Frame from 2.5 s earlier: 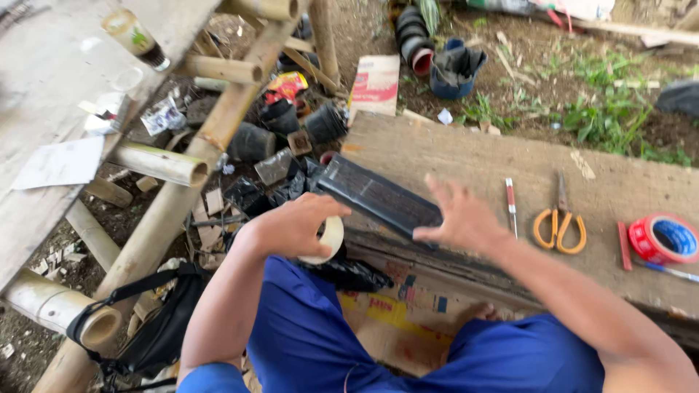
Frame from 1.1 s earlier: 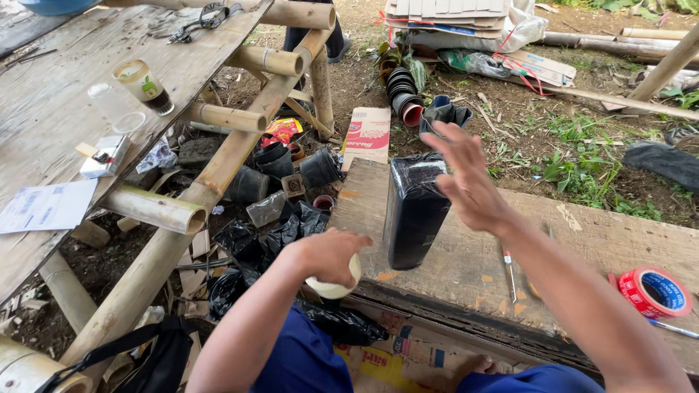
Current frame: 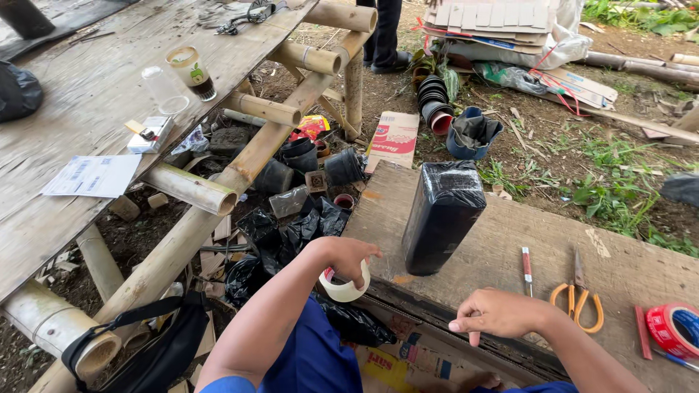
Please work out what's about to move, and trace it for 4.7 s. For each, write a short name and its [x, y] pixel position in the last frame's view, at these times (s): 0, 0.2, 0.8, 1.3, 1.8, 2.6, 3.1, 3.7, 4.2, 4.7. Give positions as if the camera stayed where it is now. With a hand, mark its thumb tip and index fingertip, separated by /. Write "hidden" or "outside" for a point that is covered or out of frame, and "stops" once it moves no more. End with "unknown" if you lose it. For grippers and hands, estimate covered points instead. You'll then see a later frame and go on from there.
black plastic-wrapped box: [441, 216] [441, 216] [441, 216] [441, 216] [451, 209] [451, 206] [441, 192] stops
roll of clear packing tape: [344, 281] [345, 278] [365, 271] [378, 287] [421, 305] [393, 289] [398, 326] [433, 223] [352, 171] [356, 167]
left hand: [357, 287]/[380, 253] [357, 288]/[381, 254] [374, 285]/[400, 246] [384, 286]/[418, 222] [431, 310]/[428, 227] [387, 296]/[415, 278] [402, 344]/[449, 322] [420, 244]/[420, 182] [346, 164]/[325, 146] [355, 163]/[333, 143]
right hand: [455, 324]/[463, 332] [456, 332]/[463, 332] [433, 321]/[424, 300] [474, 246]/[510, 223] [428, 221]/[494, 184] [436, 255]/[471, 212] [469, 293]/[468, 305] [469, 297]/[460, 306] [338, 329]/[346, 338] unknown

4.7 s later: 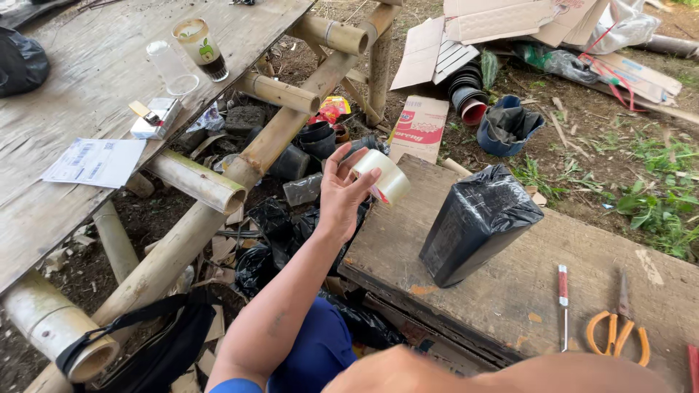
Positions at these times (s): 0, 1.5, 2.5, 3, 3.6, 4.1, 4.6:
black plastic-wrapped box: [476, 227] [461, 226] [500, 245] [473, 221] [404, 232] [441, 257] [432, 246]
roll of clear packing tape: [379, 177] [541, 261] [534, 264] [500, 244] [370, 200] [396, 224] [410, 237]
left hand: [378, 174]/[353, 146] [465, 163]/[458, 147] [498, 249]/[543, 209] [470, 248]/[510, 206] [371, 234]/[360, 181] [393, 249]/[387, 210] [390, 252]/[372, 198]

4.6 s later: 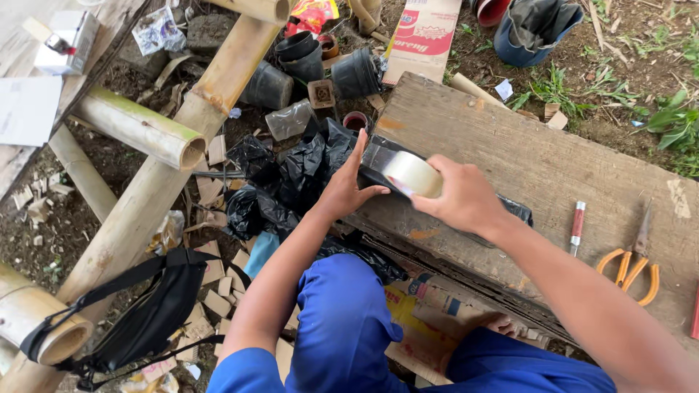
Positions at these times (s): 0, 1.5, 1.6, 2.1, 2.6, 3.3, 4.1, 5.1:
black plastic-wrapped box: [437, 183] [445, 193] [446, 196] [444, 193] [453, 192] [453, 170] [518, 239] [516, 240]
roll of clear packing tape: [413, 177] [503, 215] [535, 230] [546, 238] [531, 236] [564, 233] [561, 179] [632, 216]
left hand: [389, 194]/[365, 131] [387, 148]/[382, 151] [386, 148]/[383, 150] [379, 147]/[374, 150] [447, 215]/[433, 149] [517, 247]/[583, 190] [534, 250]/[507, 101] [576, 255]/[637, 124]
right hand: [411, 199]/[422, 172] [495, 234]/[511, 216] [526, 242]/[545, 228] [549, 232]/[554, 242] [545, 221]/[545, 234] [592, 223]/[577, 228] [613, 123]/[558, 141] [660, 169]/[604, 192]

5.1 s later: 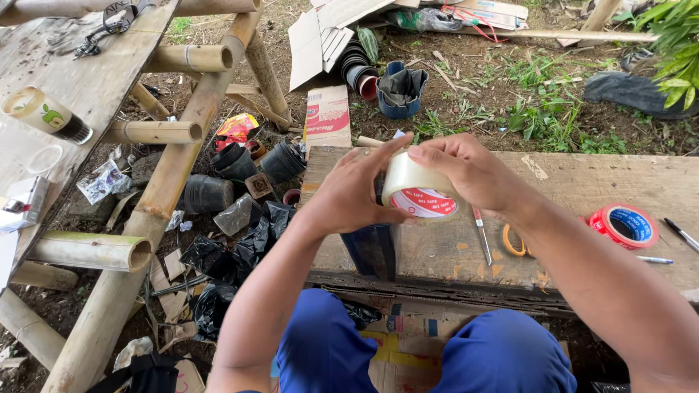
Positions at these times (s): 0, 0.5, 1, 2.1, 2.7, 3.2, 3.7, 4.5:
black plastic-wrapped box: [369, 231] [362, 226] [363, 232] [378, 221] [388, 245] [373, 239] [385, 239] [390, 237]
roll of clear packing tape: [421, 189] [429, 200] [426, 225] [328, 203] [329, 213] [372, 232] [382, 234] [393, 234]
left hand: [409, 228]/[404, 135] [381, 221]/[374, 139] [375, 237]/[373, 171] [319, 230]/[304, 194] [330, 238]/[316, 204] [326, 245]/[322, 209] [322, 208]/[324, 214] [330, 211]/[328, 215]
right hand: [411, 155]/[405, 180] [421, 171]/[422, 194] [421, 198]/[418, 210] [424, 217]/[442, 190] [339, 234]/[346, 191] [371, 255]/[380, 233] [387, 256]/[395, 236] [397, 256]/[404, 237]

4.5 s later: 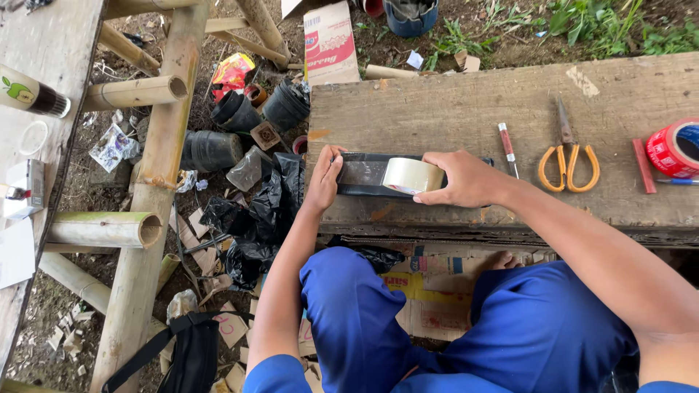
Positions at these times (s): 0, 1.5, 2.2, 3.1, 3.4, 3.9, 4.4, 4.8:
black plastic-wrapped box: [410, 177] [414, 177] [409, 164] [368, 147] [366, 151] [374, 152] stops
roll of clear packing tape: [413, 177] [528, 178] [518, 170] [461, 197] [464, 203] [477, 205] [484, 209] [486, 210]
small red-handled knife: [508, 151] [508, 151] [508, 151] [508, 151] [508, 151] [508, 151] [508, 151] [515, 163]
left hand: [340, 155]/[339, 160] [344, 155]/[338, 161] [329, 162]/[321, 143] [437, 215]/[423, 151] [444, 219]/[448, 165] [465, 220]/[447, 187] [489, 213]/[459, 196] [486, 212]/[469, 192]
right hand: [418, 201]/[426, 178] [531, 168]/[541, 178] [531, 153]/[532, 159] [477, 180]/[475, 187] [459, 185]/[469, 199] [486, 187]/[480, 193] [495, 182]/[485, 189] [505, 157]/[522, 136]

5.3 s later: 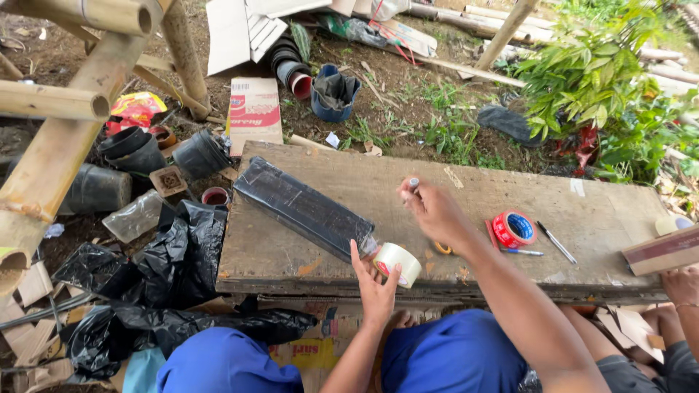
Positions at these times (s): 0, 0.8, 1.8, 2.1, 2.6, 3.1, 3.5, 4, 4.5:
roll of clear packing tape: [396, 264] [396, 261] [393, 265] [402, 290] [392, 316] [385, 328] [367, 353] [259, 315] [278, 304]
small red-handled knife: [410, 191] [427, 219] [415, 200] [405, 220] [383, 243] [372, 250] [365, 245] [410, 216] [399, 205]
left hand: [398, 269]/[352, 244] [408, 274]/[382, 254] [405, 272]/[375, 249] [408, 287]/[390, 263] [400, 322]/[394, 291] [393, 331]/[386, 300] [370, 377]/[359, 332] [283, 326]/[274, 285] [302, 313]/[289, 286]
right hand: [406, 196]/[407, 197] [415, 224]/[417, 220] [409, 194]/[417, 191] [394, 207]/[404, 206] [375, 232]/[375, 246] [381, 250]/[369, 256] [362, 233]/[367, 226] [395, 177]/[401, 180] outside

